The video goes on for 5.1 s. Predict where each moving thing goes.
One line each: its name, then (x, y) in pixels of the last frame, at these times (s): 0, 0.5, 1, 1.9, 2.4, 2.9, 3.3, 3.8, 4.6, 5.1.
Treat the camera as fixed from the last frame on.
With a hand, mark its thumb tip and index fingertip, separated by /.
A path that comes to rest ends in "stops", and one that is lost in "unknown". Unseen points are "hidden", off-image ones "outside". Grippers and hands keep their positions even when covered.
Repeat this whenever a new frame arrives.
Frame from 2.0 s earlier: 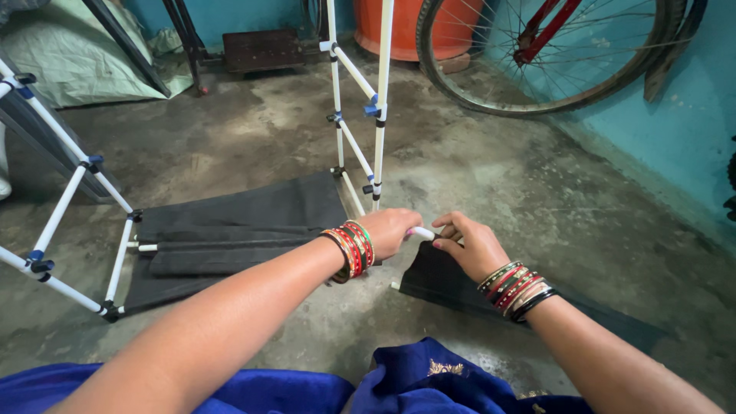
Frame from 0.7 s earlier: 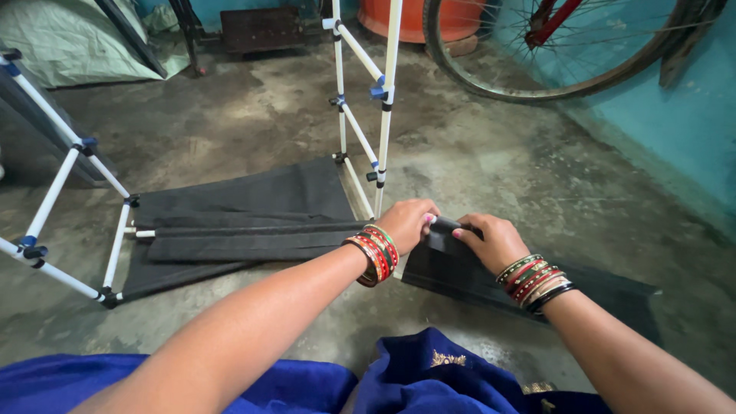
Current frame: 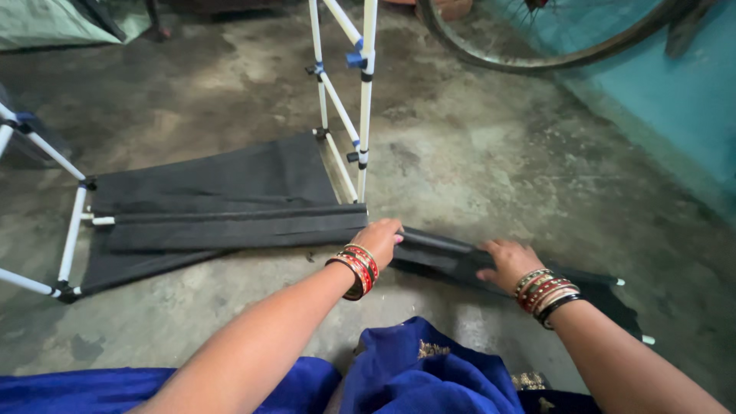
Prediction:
black fabric shelf with white rods: (506, 276) (507, 290) (518, 249) (520, 95) (178, 42) (153, 149) (130, 135) (177, 143) (230, 159) (211, 163)
left hand: (400, 237)/(400, 233) (393, 275)/(395, 272) (385, 219)/(388, 213) outside outside outside outside outside (41, 190)/(48, 183) outside
right hand: (479, 275)/(480, 245) (495, 311)/(489, 271) (500, 253)/(501, 236) (501, 136)/(533, 58) (430, 142)/(465, 97) (339, 120)/(351, 135) (323, 115)/(323, 122) (331, 116)/(329, 121) (356, 115)/(351, 99) (363, 109)/(363, 97)

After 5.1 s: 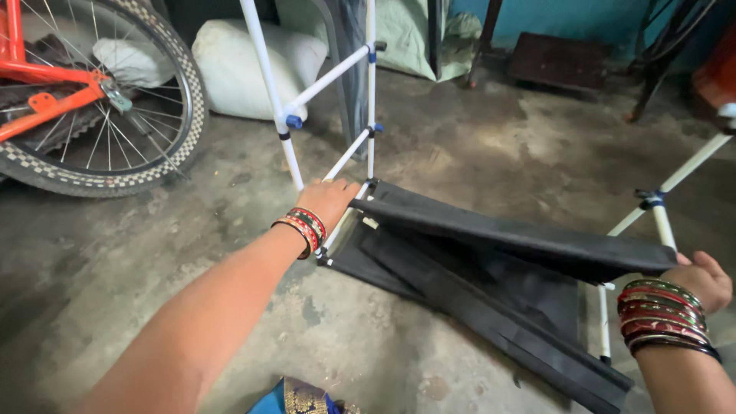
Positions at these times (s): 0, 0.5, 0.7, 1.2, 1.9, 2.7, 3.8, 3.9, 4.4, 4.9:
black fabric shelf with white rods: (500, 239) (495, 247) (495, 243) (493, 258) (467, 284) (474, 291) (471, 266) (475, 261) (476, 270) (503, 257)
left hand: (342, 200)/(351, 194) (337, 212)/(344, 208) (341, 208)/(347, 205) (336, 251)/(349, 248) (345, 254)/(353, 252) (390, 202)/(401, 192) (370, 170)/(373, 163) (370, 168)/(373, 160) (374, 159)/(388, 147) (379, 161)/(381, 154)
right hand: (692, 269)/(700, 257) (685, 291)/(672, 276) (673, 308)/(658, 295) (687, 290)/(667, 282) (595, 299)/(595, 300) (578, 308)/(571, 288) (644, 233)/(656, 223) (655, 236)/(678, 223) (664, 253)/(672, 242) (726, 219)/(728, 202)

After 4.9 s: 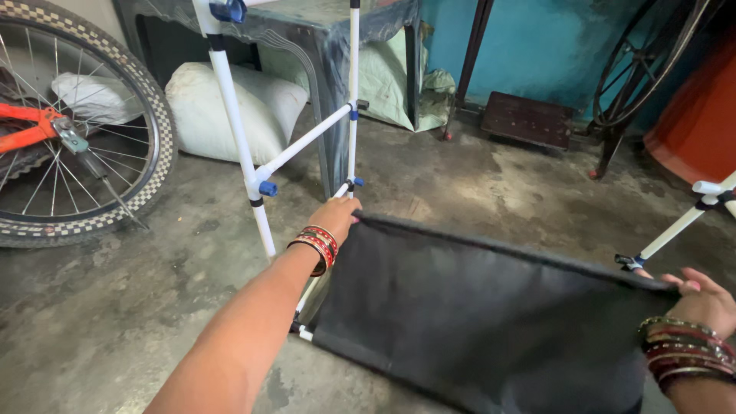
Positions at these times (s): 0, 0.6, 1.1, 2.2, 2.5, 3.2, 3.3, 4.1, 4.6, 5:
black fabric shelf with white rods: (483, 322) (478, 309) (456, 301) (431, 286) (429, 286) (451, 283) (466, 288) (447, 292) (447, 280) (448, 280)
left hand: (353, 218)/(356, 211) (345, 199)/(347, 197) (361, 197)/(360, 190) (349, 176)/(348, 173) (350, 175)/(356, 175) (346, 170)/(346, 162) (370, 177)/(371, 164) (612, 274)/(613, 273) (595, 252)/(604, 249) (604, 257)/(608, 254)
right hand: (689, 284)/(689, 267) (653, 275)/(659, 285) (580, 244)/(588, 241) (446, 227)/(452, 226) (444, 217)/(451, 216) (511, 217)/(516, 207) (585, 247)/(581, 229) (626, 272)/(639, 257) (635, 274)/(636, 254) (642, 274)/(642, 254)

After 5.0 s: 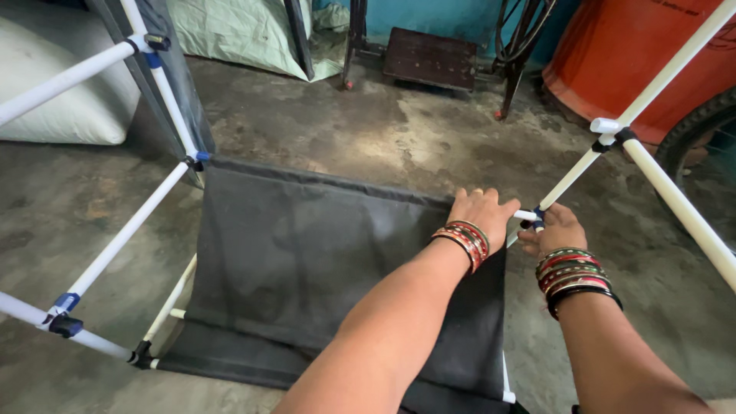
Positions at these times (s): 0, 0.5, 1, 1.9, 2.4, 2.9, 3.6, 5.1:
left hand: (506, 218)/(510, 213) (512, 218)/(506, 218) (506, 204)/(514, 197) (506, 206)/(507, 210) (510, 209)/(508, 212) (509, 207)/(508, 211) (514, 207)/(507, 211) (202, 146)/(193, 145)
right hand: (544, 227)/(545, 205) (531, 225)/(546, 206) (537, 226)/(547, 207) (536, 222)/(544, 208) (531, 231)/(544, 207) (524, 231)/(543, 208) (523, 228)/(543, 204) (524, 235)/(538, 220)

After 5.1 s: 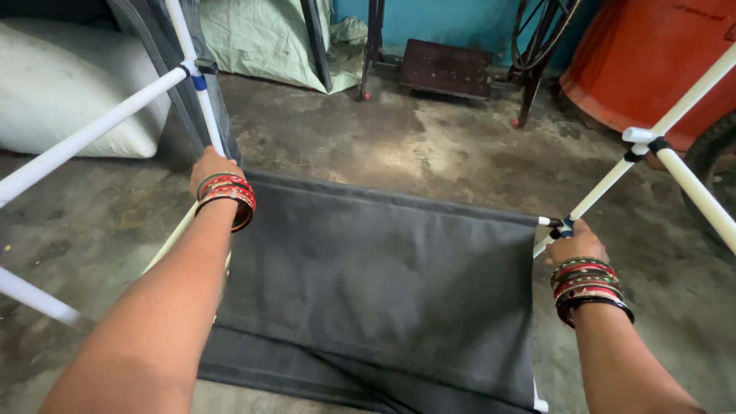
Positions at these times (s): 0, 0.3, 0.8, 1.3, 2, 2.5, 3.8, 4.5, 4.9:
black fabric shelf with white rods: (379, 282) (379, 280) (398, 269) (385, 273) (395, 263) (392, 273) (385, 288) (396, 282) (384, 277)
left hand: (229, 162)/(221, 162) (225, 162)/(212, 161) (265, 253)/(262, 217) (246, 340)/(259, 301) (207, 292)/(201, 283) (202, 307)/(183, 303) (113, 337)/(91, 330) (136, 314)/(142, 302) (130, 313)/(132, 297)
right hand: (551, 243)/(564, 227) (552, 235)/(577, 217) (509, 272)/(549, 238) (510, 354)/(529, 344) (551, 339)/(550, 341) (542, 345)/(563, 343) (316, 340)/(292, 320) (301, 339)/(290, 305) (289, 348)/(291, 327)

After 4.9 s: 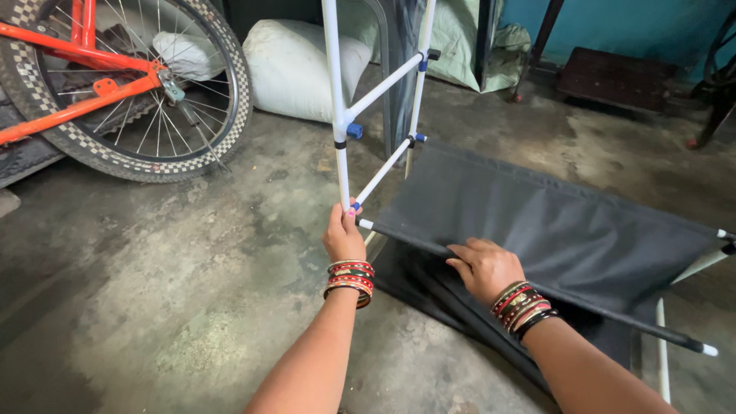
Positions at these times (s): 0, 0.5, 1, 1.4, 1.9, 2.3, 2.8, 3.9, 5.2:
black fabric shelf with white rods: (538, 224) (534, 225) (532, 233) (506, 222) (518, 226) (514, 225) (521, 225) (516, 225) (516, 218)
left hand: (350, 210)/(352, 200) (348, 209)/(349, 201) (465, 239)/(457, 213) (653, 331)/(683, 317) (670, 371)/(688, 362) (708, 369)/(725, 361) (711, 367)/outside (695, 370)/(704, 372) (704, 358)/outside
right hand: (450, 259)/(452, 247) (440, 255)/(442, 242) (562, 307)/(578, 286) outside outside outside outside outside outside

